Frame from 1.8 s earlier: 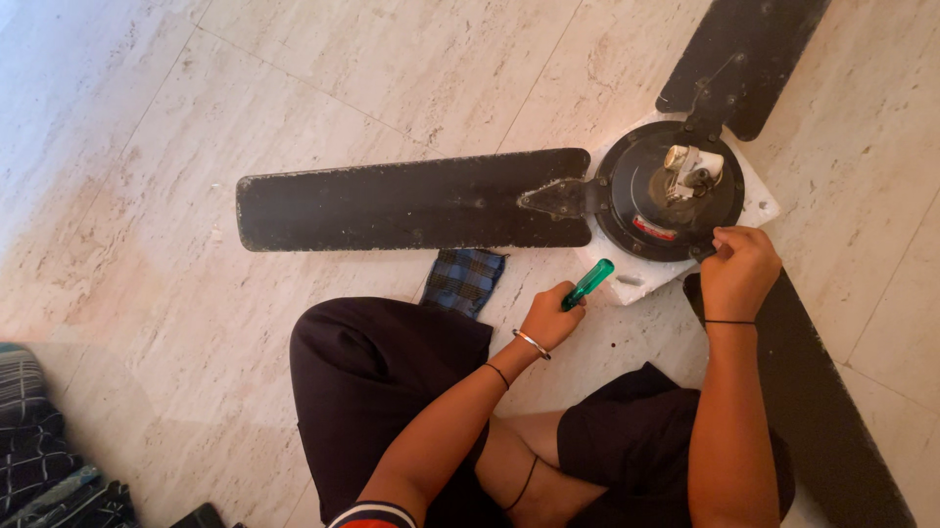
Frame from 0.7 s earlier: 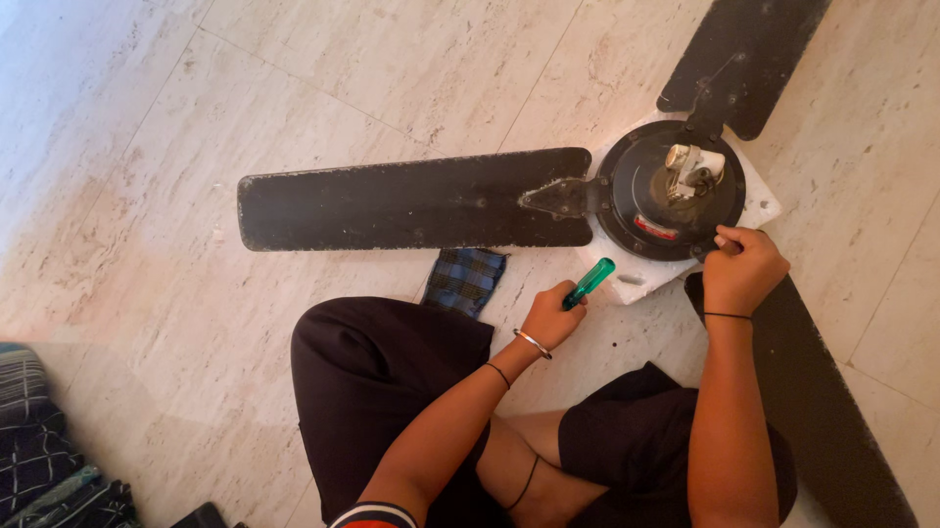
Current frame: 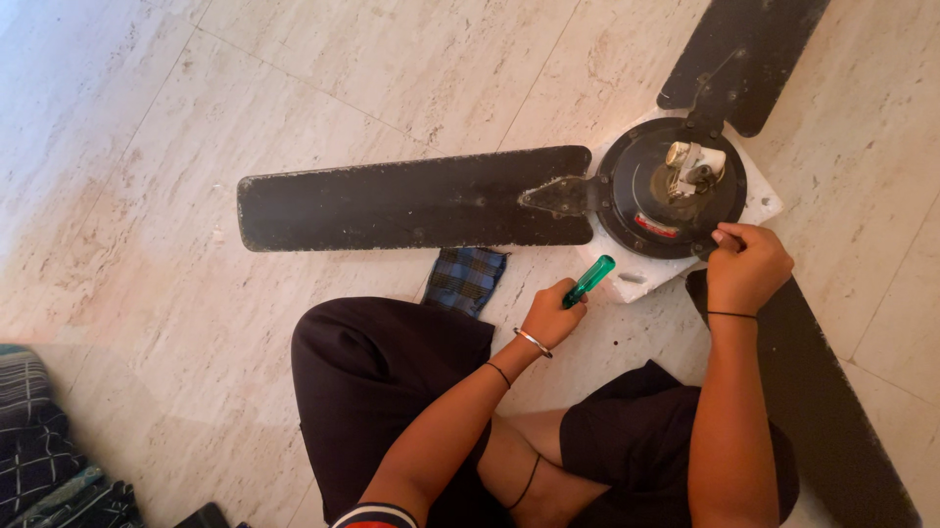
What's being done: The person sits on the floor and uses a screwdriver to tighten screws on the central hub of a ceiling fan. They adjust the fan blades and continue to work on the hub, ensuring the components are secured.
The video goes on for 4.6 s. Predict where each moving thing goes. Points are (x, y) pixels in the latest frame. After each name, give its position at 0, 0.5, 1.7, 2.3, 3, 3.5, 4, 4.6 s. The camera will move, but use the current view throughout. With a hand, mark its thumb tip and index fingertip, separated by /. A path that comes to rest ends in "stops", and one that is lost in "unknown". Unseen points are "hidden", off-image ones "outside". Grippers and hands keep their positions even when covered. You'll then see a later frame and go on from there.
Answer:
left hand: (582, 306)/(581, 301) (581, 305)/(581, 301) (582, 306)/(581, 300) (576, 304)/(577, 297) (579, 307)/(578, 301) (579, 307)/(580, 300) (578, 305)/(578, 298) (590, 328)/(594, 298)
right hand: (723, 235)/(725, 229) (731, 240)/(722, 228) (729, 235)/(725, 229) (725, 236)/(717, 226) (730, 238)/(720, 230) (731, 237)/(718, 231) (715, 238)/(728, 222) (574, 305)/(589, 294)

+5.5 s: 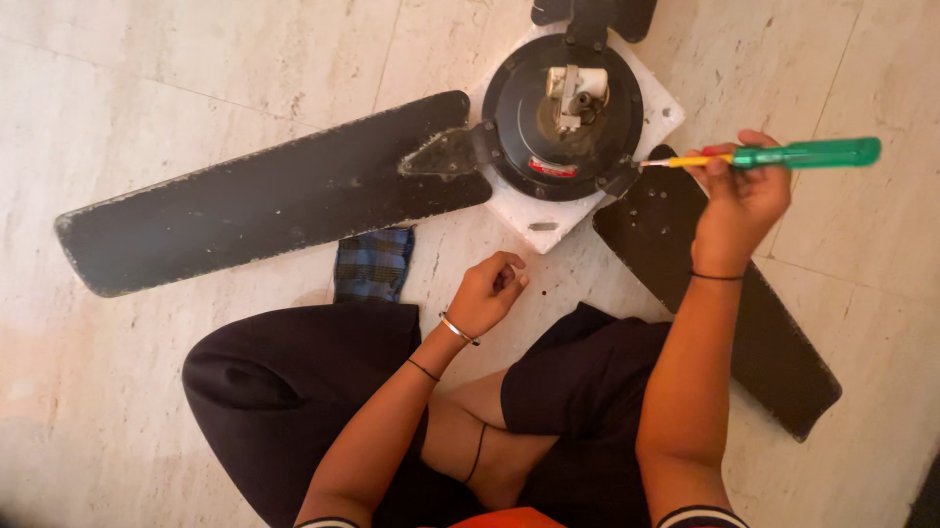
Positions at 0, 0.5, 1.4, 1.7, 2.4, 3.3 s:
green-handled screwdriver: (767, 157) (768, 147) (758, 148) (747, 144) (759, 141) (692, 148)
left hand: (524, 281)/(521, 268) (523, 281)/(520, 269) (521, 282)/(519, 270) (528, 285)/(525, 272) (523, 278)/(520, 269) (514, 266)/(509, 248)
right hand: (713, 150)/(746, 131) (715, 149)/(744, 125) (705, 151)/(733, 127) (692, 144)/(719, 122) (707, 151)/(735, 125) (652, 159)/(673, 131)

